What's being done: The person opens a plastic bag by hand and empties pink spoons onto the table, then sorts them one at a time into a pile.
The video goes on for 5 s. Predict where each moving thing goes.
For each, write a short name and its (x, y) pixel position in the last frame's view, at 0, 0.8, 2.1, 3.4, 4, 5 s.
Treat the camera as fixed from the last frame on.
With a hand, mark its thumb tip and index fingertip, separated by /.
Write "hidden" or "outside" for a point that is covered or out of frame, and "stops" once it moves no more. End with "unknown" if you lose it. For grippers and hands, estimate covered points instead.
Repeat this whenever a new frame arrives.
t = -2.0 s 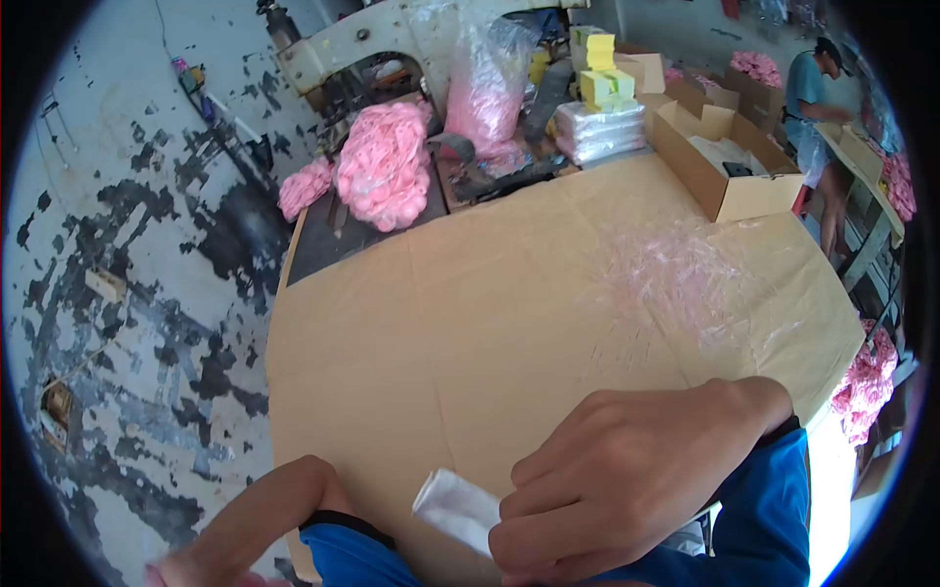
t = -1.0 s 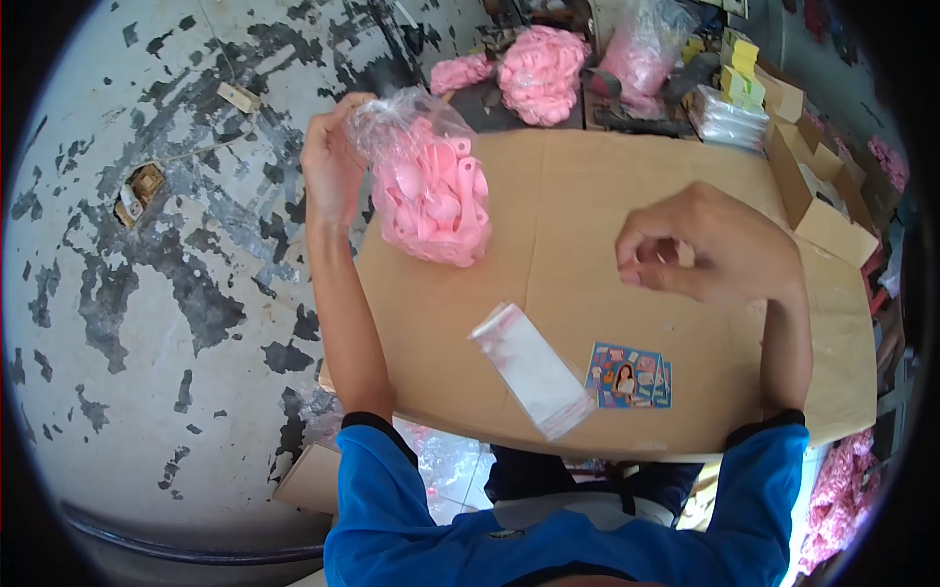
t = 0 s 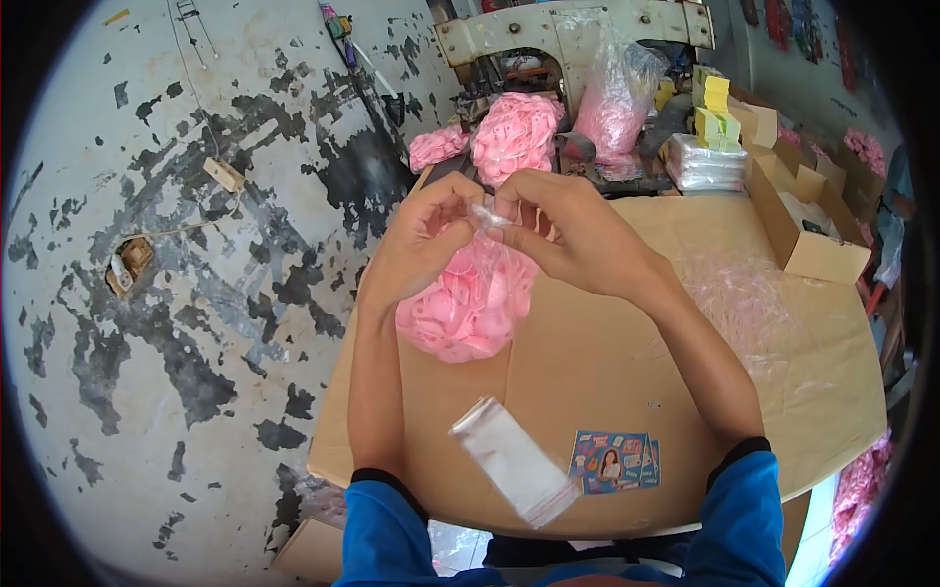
clear plastic bag of pink spoons: (467, 293) (485, 297) (503, 294) (502, 304) (504, 308) (514, 313)
left hand: (471, 225)/(480, 210) (476, 215)/(482, 205) (493, 235)/(500, 214) (494, 248)/(497, 226) (495, 256)/(488, 237) (505, 237)/(505, 229)
right hand: (501, 234)/(512, 219) (509, 241)/(509, 224) (539, 232)/(534, 219) (528, 256)/(543, 242) (543, 271)/(553, 254) (565, 286)/(559, 273)

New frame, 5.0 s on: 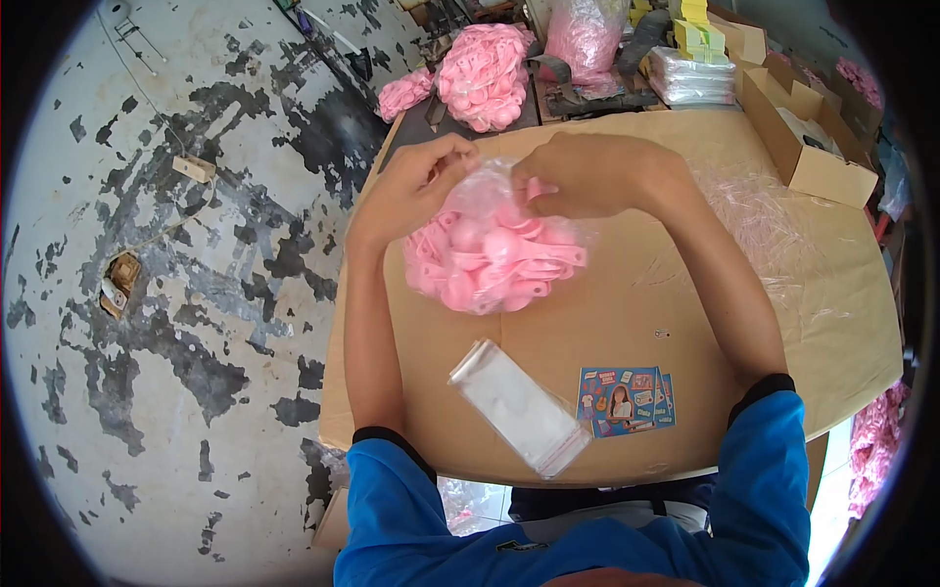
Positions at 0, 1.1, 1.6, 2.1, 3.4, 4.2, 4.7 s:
clear plastic bag of pink spoons: (492, 247) (402, 334) (433, 311) (434, 313) (430, 328) (419, 313) (414, 318)
left hand: (470, 165)/(470, 157) (361, 269)/(351, 281) (384, 252)/(394, 253) (386, 253)/(389, 267) (402, 263)/(405, 273) (381, 262)/(383, 267) (382, 260)/(386, 263)
right hand: (543, 209)/(537, 197) (461, 336)/(441, 308) (462, 304)/(443, 268) (483, 298)/(462, 285) (484, 311)/(465, 297) (522, 215)/(513, 200) (475, 293)/(456, 286)

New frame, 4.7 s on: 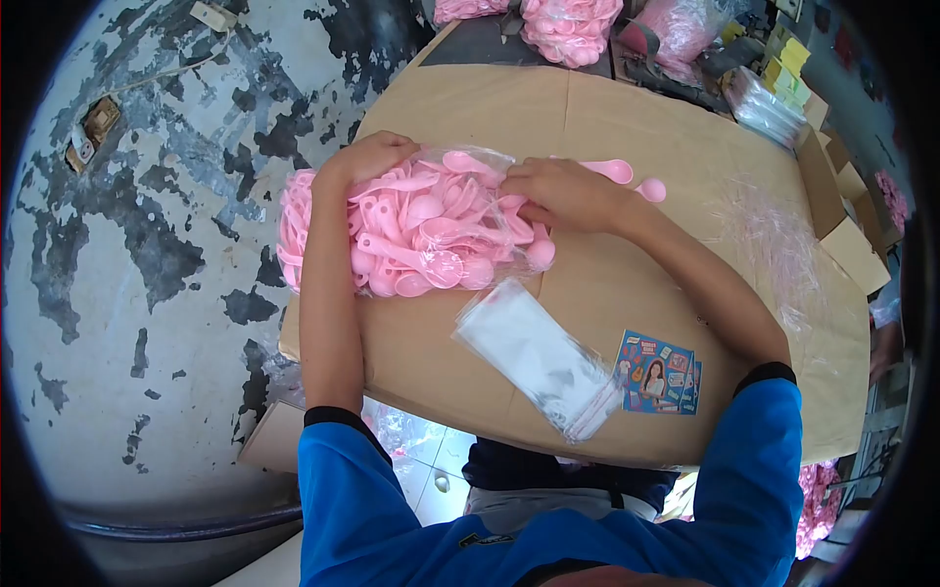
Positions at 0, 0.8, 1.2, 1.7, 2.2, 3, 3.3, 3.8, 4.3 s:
pink plastic spoon: hidden (548, 217) (548, 217) (548, 217) (537, 224) (548, 246) (580, 216) hidden hidden
pink plastic spoon: hidden (618, 168) (588, 218) (619, 272) (619, 272) (619, 272) hidden hidden hidden
small bunch of pink spoons: hidden (606, 141) (567, 167) (607, 140) (645, 160) (645, 160) (645, 160) (645, 160) hidden
right hand: (527, 214)/(507, 199) (640, 145)/(627, 139) (591, 174)/(597, 173) (618, 145)/(625, 132) (560, 247)/(571, 236) (590, 279)/(598, 268) (613, 228)/(611, 224) (539, 232)/(521, 228) (517, 206)/(507, 192)

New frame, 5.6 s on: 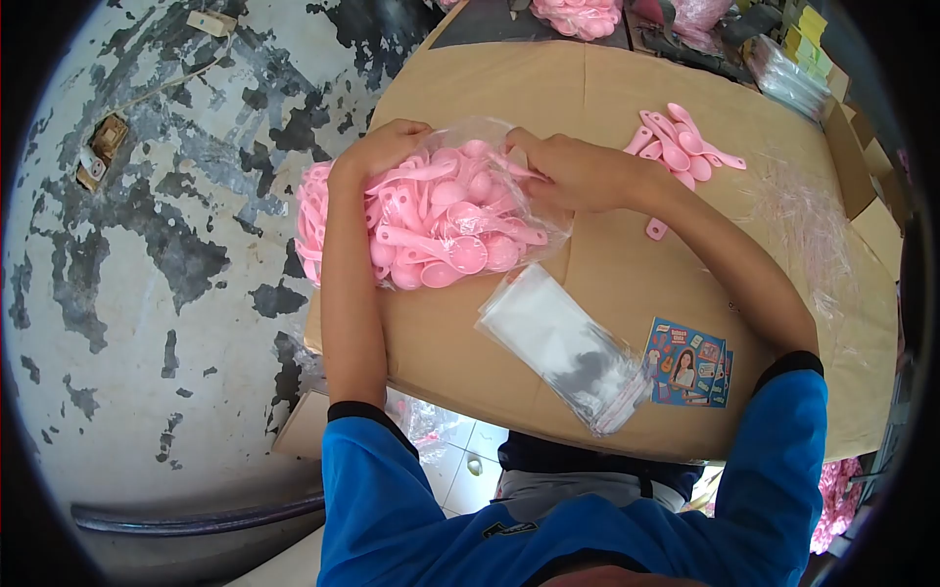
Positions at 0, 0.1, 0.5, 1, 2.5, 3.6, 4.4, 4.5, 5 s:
right hand: (532, 191)/(524, 165) (527, 207)/(519, 186) (574, 190)/(576, 174) (597, 159)/(585, 140) (553, 228)/(545, 212) (518, 201)/(509, 187) (607, 142)/(600, 121) (558, 211)/(554, 193) (566, 204)/(579, 190)

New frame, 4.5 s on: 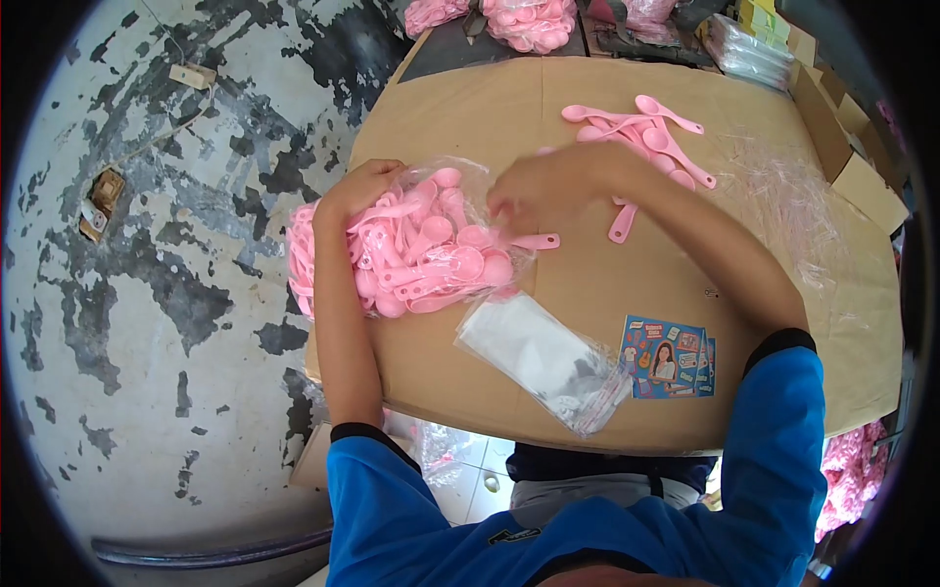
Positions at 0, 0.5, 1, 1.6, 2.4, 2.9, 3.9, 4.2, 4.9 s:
clear plastic bag of pink spoons: (432, 239) (436, 242) (436, 240) (411, 243) stops
right hand: (517, 227)/(515, 210) (522, 220)/(536, 204) (564, 129)/(560, 113) (492, 269)/(485, 251) (527, 180)/(509, 175) (547, 142)/(551, 146) (514, 247)/(505, 235) (536, 245)/(523, 232) (563, 181)/(558, 152)

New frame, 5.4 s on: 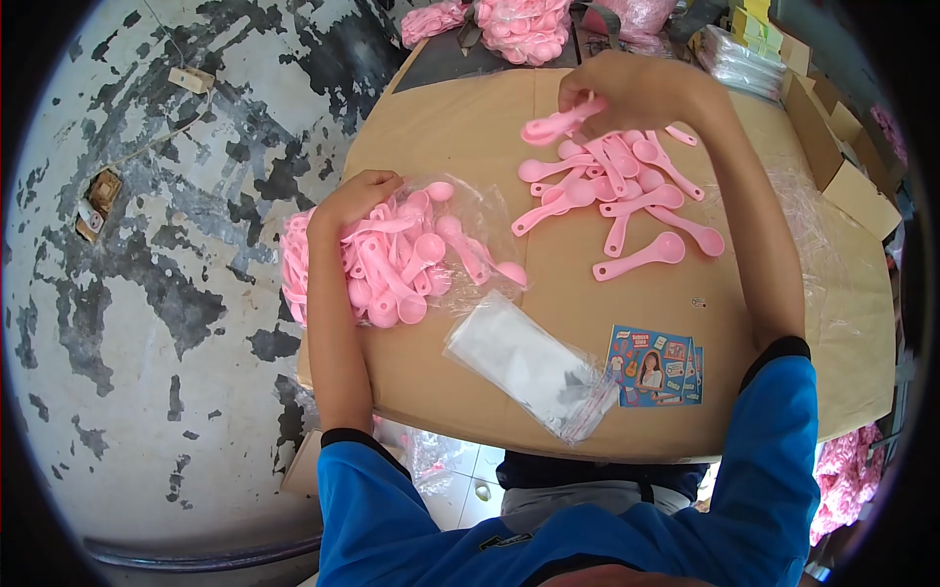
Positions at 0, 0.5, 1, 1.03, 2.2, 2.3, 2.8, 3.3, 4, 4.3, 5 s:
right hand: (577, 136)/(576, 112) (466, 273)/(465, 252) (487, 219)/(487, 227) (489, 215)/(487, 224) (444, 264)/(424, 249) (452, 269)/(429, 260) (479, 284)/(486, 279) (482, 236)/(474, 224) (496, 263)/(465, 236) (490, 260)/(471, 249) (557, 166)/(534, 147)

